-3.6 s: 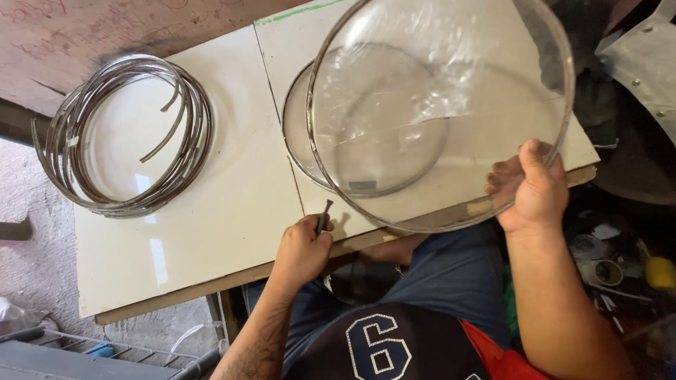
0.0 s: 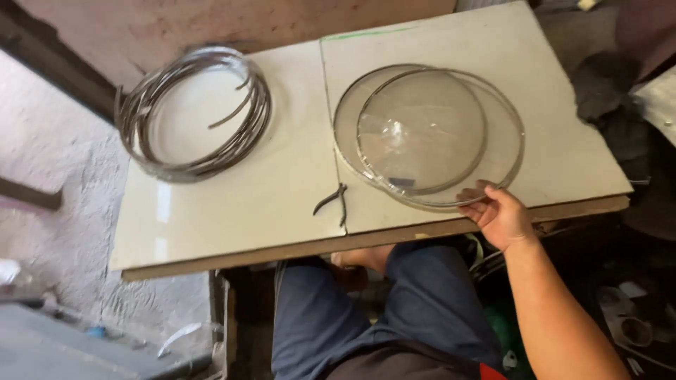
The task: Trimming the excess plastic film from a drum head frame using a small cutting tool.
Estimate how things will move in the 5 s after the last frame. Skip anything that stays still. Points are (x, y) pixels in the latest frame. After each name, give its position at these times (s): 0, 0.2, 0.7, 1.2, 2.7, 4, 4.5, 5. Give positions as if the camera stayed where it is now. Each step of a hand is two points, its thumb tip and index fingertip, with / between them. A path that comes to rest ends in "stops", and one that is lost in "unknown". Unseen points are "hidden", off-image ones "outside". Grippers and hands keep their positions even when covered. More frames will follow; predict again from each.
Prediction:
large clear drum head with metal rim: (440, 137) (435, 140) (434, 139) (437, 134) (434, 130) (549, 62) (568, 70) (540, 92)
small black cutting pliers: (336, 203) (336, 203) (336, 203) (336, 203) (374, 251) (411, 212) (420, 223) (411, 225)
right hand: (487, 188)/(476, 183) (485, 189)/(475, 182) (488, 185)/(482, 180) (504, 156)/(491, 166) (491, 161)/(509, 176) (616, 144)/(638, 179) (629, 168)/(647, 211) (591, 188)/(626, 225)

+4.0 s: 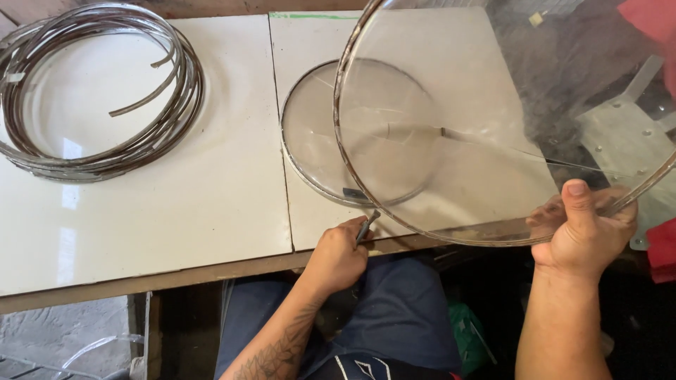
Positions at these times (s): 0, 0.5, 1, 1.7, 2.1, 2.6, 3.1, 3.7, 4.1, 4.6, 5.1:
large clear drum head with metal rim: (518, 84) (539, 99) (512, 120) (507, 110) (497, 121) (496, 118) (496, 122) (510, 124) (536, 114) (535, 117) (505, 110)
small black cutting pliers: (364, 229) (373, 243) (364, 245) (362, 247) (360, 253) (352, 250) (350, 250) (368, 250) (365, 252) (376, 251) (358, 247)
left hand: (354, 250)/(374, 231) (360, 265)/(371, 263) (361, 261)/(359, 271) (358, 260)/(345, 268) (352, 273)/(364, 272) (344, 274)/(355, 274) (353, 258)/(339, 274) (367, 261)/(350, 272) (356, 278)/(365, 273) (376, 270)/(377, 278) (360, 257)/(347, 271)
right hand: (574, 180)/(588, 216) (587, 210)/(597, 254) (553, 231)/(580, 269) (568, 196)/(580, 226) (561, 191)/(575, 223) (557, 196)/(571, 226) (552, 215)/(563, 240) (581, 198)/(592, 228) (591, 207)/(605, 224) (581, 218)/(599, 233) (554, 209)/(565, 235)

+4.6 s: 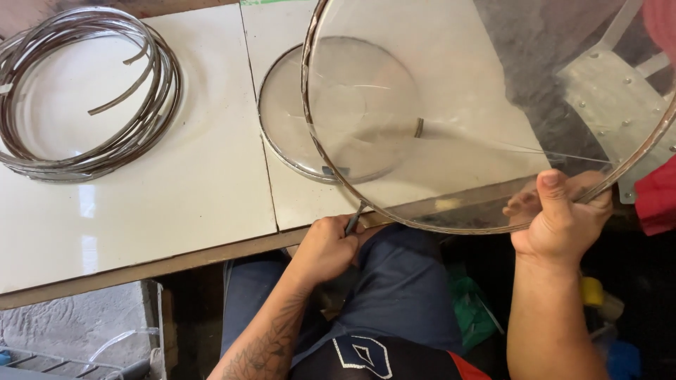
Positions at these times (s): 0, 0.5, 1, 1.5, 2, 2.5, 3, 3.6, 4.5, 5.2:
large clear drum head with metal rim: (494, 72) (461, 67) (456, 71) (461, 71) (453, 70) (437, 76) (442, 73) (446, 78) (445, 80) (465, 91)
small black cutting pliers: (353, 222) (337, 220) (339, 223) (342, 228) (339, 228) (336, 224) (332, 226) (341, 228) (340, 231) (356, 229)
left hand: (352, 239)/(354, 246) (338, 229)/(325, 242) (342, 233)/(335, 243) (336, 248)/(351, 227) (335, 246)/(345, 244) (336, 240)/(336, 242) (342, 233)/(332, 247) (334, 248)/(349, 244) (345, 240)/(339, 252) (355, 244)/(360, 249)
right hand: (546, 169)/(565, 183) (515, 162)/(530, 188) (521, 141)/(539, 168) (525, 144)/(542, 175) (508, 158)/(528, 182) (499, 155)/(491, 172) (485, 156)/(499, 187) (508, 149)/(523, 179) (502, 171)/(514, 198) (517, 192)/(518, 205)

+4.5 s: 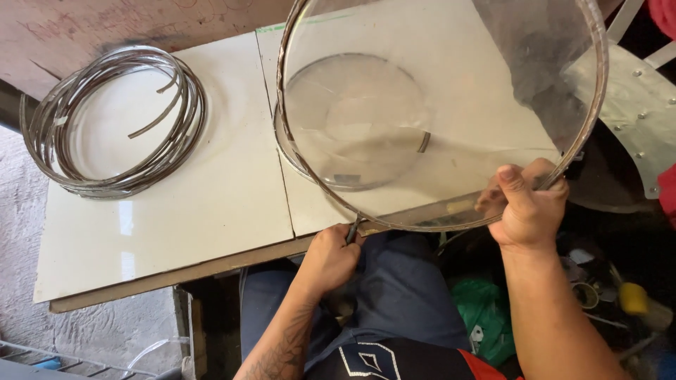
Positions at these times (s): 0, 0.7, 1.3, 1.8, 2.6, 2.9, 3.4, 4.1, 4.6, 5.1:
large clear drum head with metal rim: (441, 84) (461, 93) (449, 91) (441, 86) (437, 82) (422, 88) (424, 85) (391, 104) (399, 105) (437, 88)
small black cutting pliers: (352, 233) (368, 231) (356, 234) (347, 231) (349, 234) (346, 233) (348, 223) (338, 232) (343, 231) (347, 227)
left hand: (357, 242)/(351, 253) (367, 245)/(372, 251) (366, 237)/(356, 254) (345, 243)/(341, 252) (345, 250)/(358, 247) (345, 247)/(347, 254) (357, 228)/(339, 245) (336, 246)/(336, 254) (341, 243)/(343, 252) (344, 245)/(354, 244)
right hand: (503, 166)/(519, 192) (519, 185)/(523, 199) (509, 179)/(520, 206) (504, 155)/(524, 187) (499, 147)/(519, 171) (480, 161)/(501, 192) (475, 180)/(493, 207) (451, 150)/(467, 178) (459, 142)/(474, 169) (499, 138)/(508, 164)

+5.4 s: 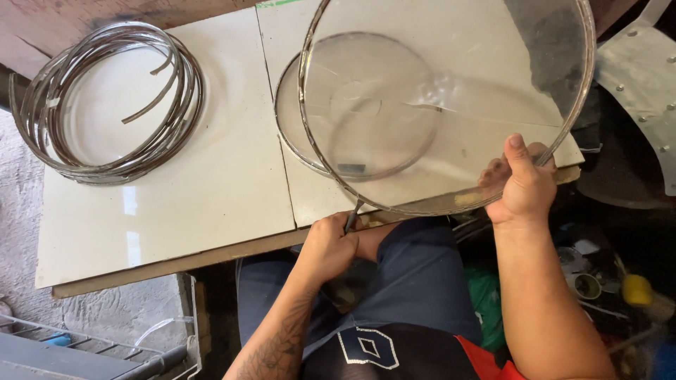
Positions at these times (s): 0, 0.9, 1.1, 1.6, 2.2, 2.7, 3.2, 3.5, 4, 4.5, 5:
small black cutting pliers: (352, 218) (353, 220) (354, 220) (353, 221) (350, 218) (351, 220) (348, 219) (348, 217) (346, 220) (345, 224) (365, 232)
left hand: (346, 242)/(350, 241) (347, 234)/(339, 241) (349, 234)/(339, 241) (349, 240)/(356, 241) (350, 229)/(338, 241) (349, 233)/(351, 241) (341, 238)/(346, 241) (348, 230)/(341, 241) (342, 232)/(332, 239) (342, 242)/(349, 242) (365, 247)/(374, 250)
right hand: (513, 136)/(523, 163) (514, 141)/(527, 171) (512, 135)/(524, 165) (519, 137)/(529, 166) (501, 153)/(520, 176) (505, 134)/(521, 167) (520, 139)/(534, 170) (519, 144)/(533, 174) (518, 135)/(535, 168) (525, 140)/(539, 171) (518, 144)/(530, 172)

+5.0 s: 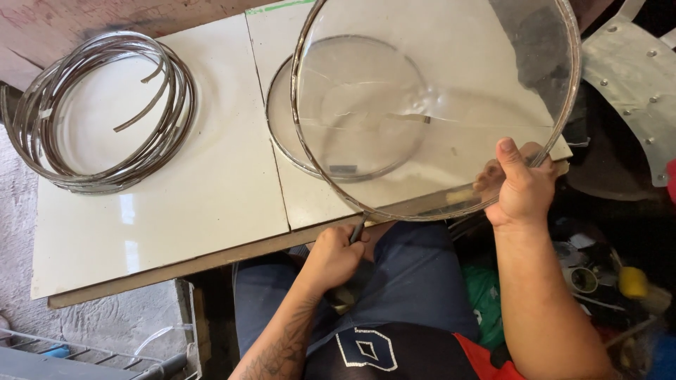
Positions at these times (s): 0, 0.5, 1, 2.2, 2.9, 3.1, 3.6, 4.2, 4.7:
large clear drum head with metal rim: (435, 84) (432, 81) (429, 79) (425, 81) (438, 78) (442, 78) (437, 79) (428, 81) (413, 98)
small black cutting pliers: (357, 231) (353, 225) (353, 227) (353, 226) (354, 231) (350, 231) (350, 229) (347, 226) (315, 206)
left hand: (357, 247)/(367, 249) (350, 240)/(343, 246) (356, 241)/(357, 244) (354, 235)/(353, 245) (360, 242)/(359, 244) (353, 247)/(359, 242) (353, 244)/(360, 238) (345, 239)/(347, 244) (322, 217)/(326, 213)
right hand: (504, 139)/(517, 167) (493, 152)/(512, 183) (491, 141)/(511, 179) (475, 160)/(502, 201) (502, 137)/(516, 172) (508, 137)/(521, 173) (500, 147)/(517, 181) (496, 137)/(511, 173) (466, 127)/(475, 151)

